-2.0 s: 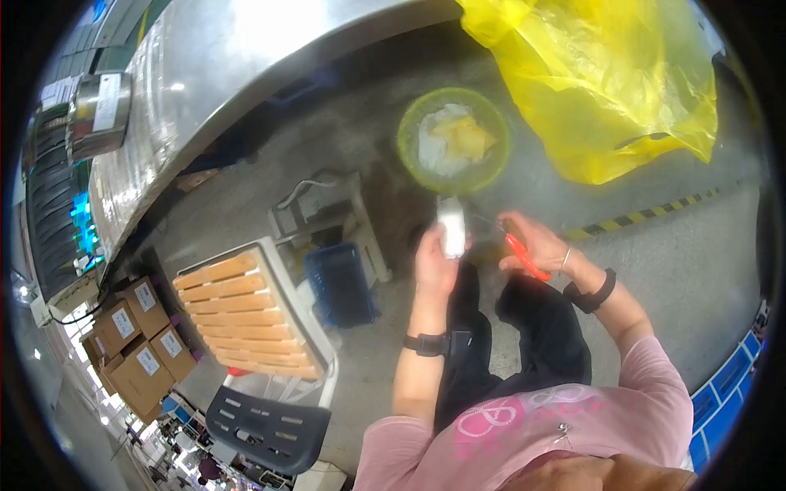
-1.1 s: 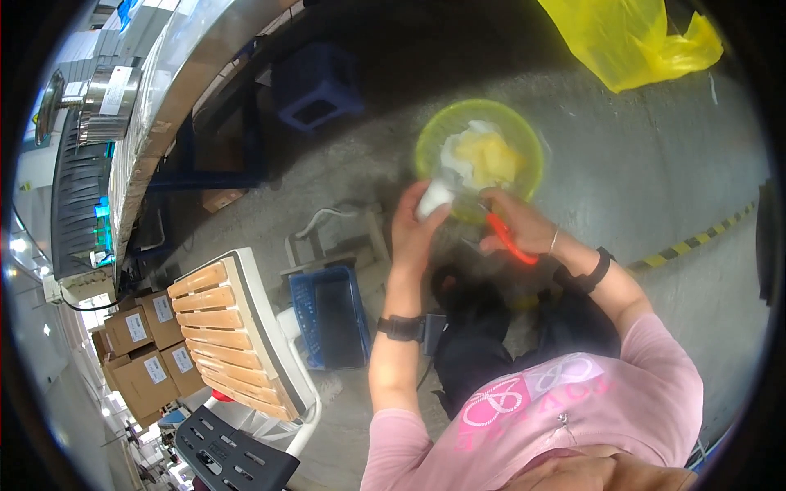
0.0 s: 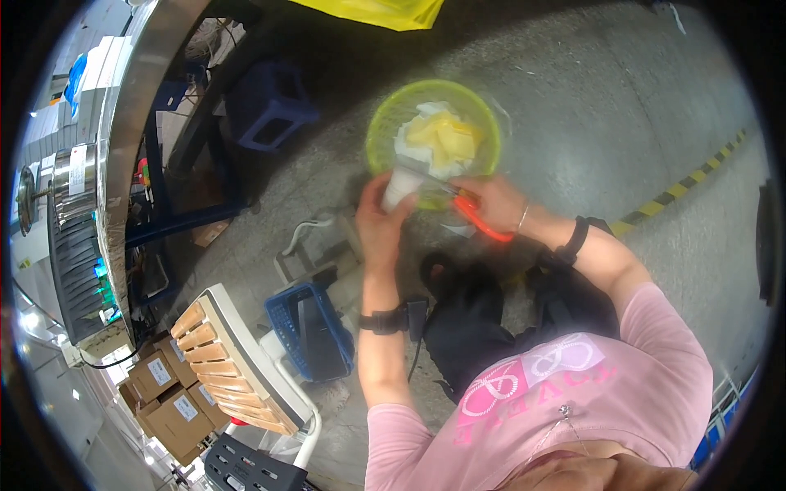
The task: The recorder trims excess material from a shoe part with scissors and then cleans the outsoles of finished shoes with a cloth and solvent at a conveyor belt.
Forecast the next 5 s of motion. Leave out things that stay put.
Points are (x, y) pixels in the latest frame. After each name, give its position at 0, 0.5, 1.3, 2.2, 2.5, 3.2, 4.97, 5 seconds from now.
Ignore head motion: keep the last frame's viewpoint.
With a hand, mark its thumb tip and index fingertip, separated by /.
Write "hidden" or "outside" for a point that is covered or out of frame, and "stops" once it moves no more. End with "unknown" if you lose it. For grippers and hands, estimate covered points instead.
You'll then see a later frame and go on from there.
white shoe part: (402, 185) (412, 185) (399, 186) (404, 196) (403, 197) (411, 190) (405, 210) (404, 210)
left hand: (414, 197)/(394, 172) (422, 200)/(402, 174) (411, 197)/(391, 177) (417, 204)/(401, 189) (419, 201)/(403, 188) (422, 196)/(405, 182) (385, 207)/(397, 191) (384, 207)/(397, 191)
right hand: (455, 207)/(451, 186) (450, 216)/(451, 183) (458, 218)/(462, 182) (452, 220)/(460, 188) (453, 213)/(460, 189) (455, 206)/(461, 184) (454, 241)/(449, 191) (454, 240)/(450, 191)

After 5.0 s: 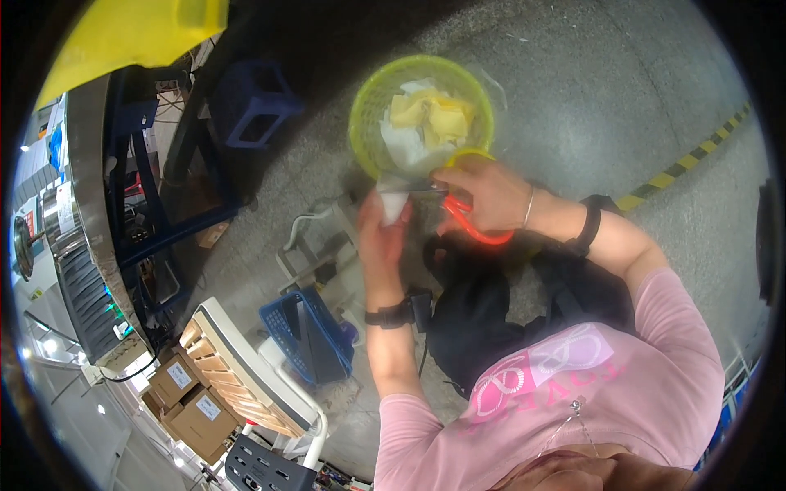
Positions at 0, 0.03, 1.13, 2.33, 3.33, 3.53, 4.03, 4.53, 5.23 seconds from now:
white shoe part: (393, 201) (392, 201) (395, 204) (395, 201) (399, 191) (396, 190) (394, 185) (383, 184) (391, 188)
scissors with orange and yellow handles: (448, 194) (449, 194) (451, 189) (452, 194) (454, 185) (450, 181) stops
left hand: (371, 201)/(384, 182) (370, 200)/(383, 182) (367, 191)/(388, 181) (370, 181)/(392, 174) (375, 178)/(391, 176) (375, 181)/(389, 175) (389, 183)/(386, 170) (389, 187)/(371, 168) (411, 195)/(382, 172)
right hand: (446, 234)/(438, 178) (446, 232)/(438, 178) (453, 229)/(439, 176) (458, 204)/(446, 184) (452, 196)/(447, 175) (448, 198)/(442, 172) (441, 202)/(442, 168) (442, 206)/(436, 166) (447, 220)/(436, 167)

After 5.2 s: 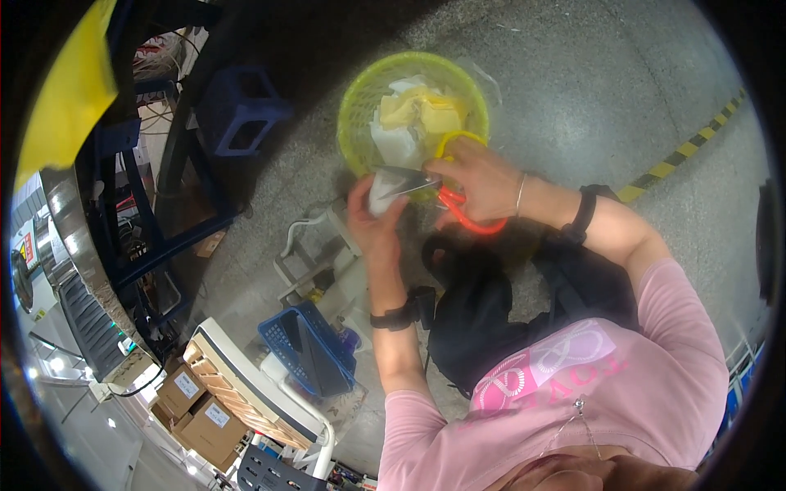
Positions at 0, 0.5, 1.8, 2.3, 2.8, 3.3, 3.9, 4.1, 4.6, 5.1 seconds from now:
white shoe part: (384, 194) (381, 199) (387, 198) (387, 197) (391, 196) (391, 189) (399, 186) stops
right hand: (444, 225)/(430, 170) (438, 205)/(436, 181) (441, 206)/(435, 178) (443, 202)/(432, 171) (441, 208)/(438, 174) (446, 199)/(442, 173) (456, 228)/(448, 173) (452, 225)/(445, 172) (447, 207)/(445, 174) (460, 197)/(449, 174)

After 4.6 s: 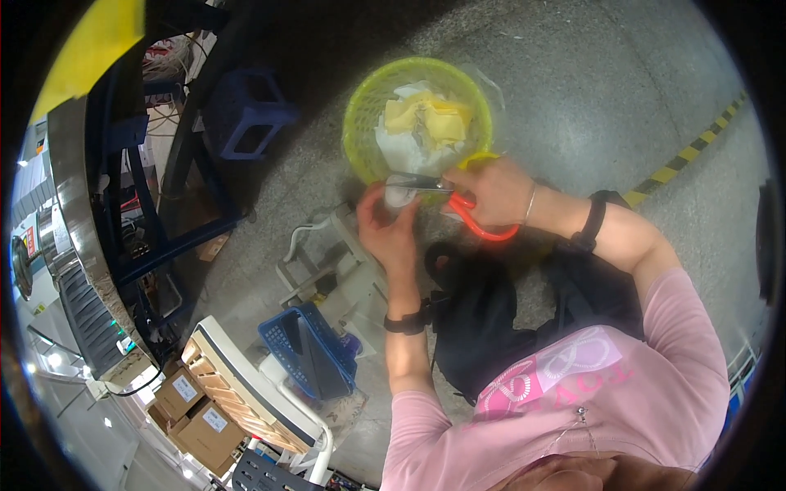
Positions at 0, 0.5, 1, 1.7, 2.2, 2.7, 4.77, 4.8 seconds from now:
white shoe part: (399, 193) (402, 190) (410, 187) (403, 181) (416, 203) (410, 212) (399, 197) (399, 197)
scissors with orange and yellow handles: (453, 190) (456, 188) (459, 185) (463, 176) (469, 185) (467, 198) (463, 193) (463, 193)
left hand: (415, 200)/(385, 189) (415, 200)/(389, 184) (423, 195)/(397, 178) (410, 195)/(390, 172) (403, 205)/(406, 174) (393, 212)/(407, 183) (411, 202)/(393, 178) (411, 202)/(394, 178)
right hand: (451, 210)/(448, 177) (463, 200)/(453, 178) (454, 210)/(456, 177) (461, 196)/(460, 170) (471, 224)/(461, 176) (465, 225)/(460, 189) (463, 217)/(455, 177) (462, 216)/(456, 178)

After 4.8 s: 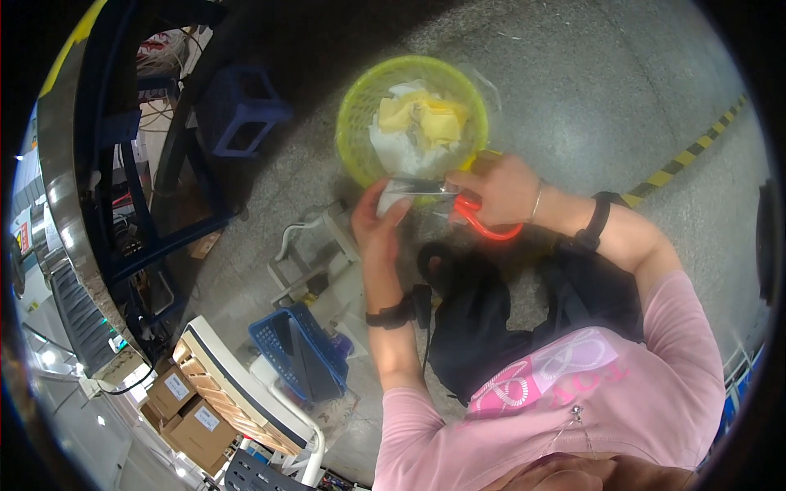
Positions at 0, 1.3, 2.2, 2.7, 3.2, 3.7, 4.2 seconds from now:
white shoe part: (393, 196) (406, 193) (400, 187) (392, 184) (401, 179) stops
left hand: (405, 202)/(388, 177) (422, 198)/(407, 177) (415, 190)/(394, 172) (409, 188)/(378, 172) (424, 186)/(380, 174) (432, 185)/(388, 180) (426, 183)/(386, 178)
right hand: (457, 217)/(451, 178) (462, 208)/(454, 178) (465, 195)/(456, 176) (460, 230)/(460, 179) (455, 239)/(455, 177) (453, 236)/(454, 177) (455, 210)/(456, 176)

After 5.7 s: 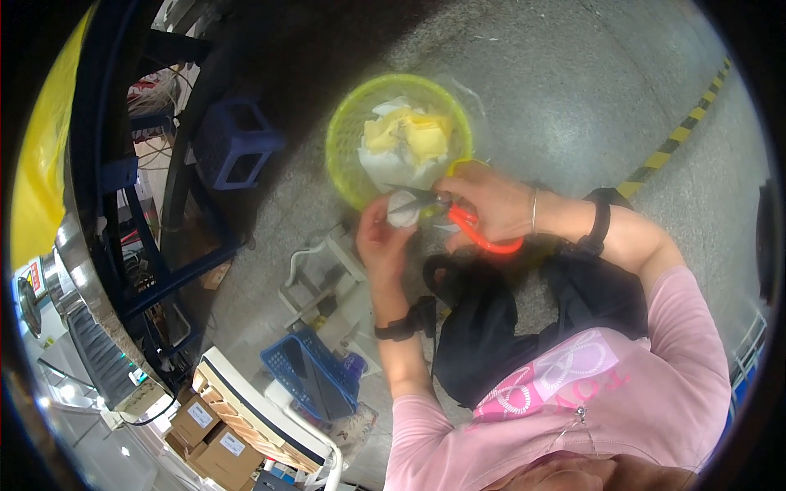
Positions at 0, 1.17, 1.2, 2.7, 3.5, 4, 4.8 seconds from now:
white shoe part: (403, 207) (406, 217) (406, 217) (390, 215) (367, 209) (388, 212) (400, 202)
left hand: (414, 225)/(386, 196) (406, 234)/(392, 199) (405, 235)/(391, 200) (384, 224)/(373, 192) (354, 223)/(354, 200) (396, 230)/(372, 193) (409, 218)/(391, 191)
right hand: (454, 248)/(444, 196) (451, 237)/(445, 199) (452, 237)/(445, 200) (449, 229)/(440, 184) (462, 257)/(450, 193) (460, 270)/(441, 193) (465, 260)/(446, 191)

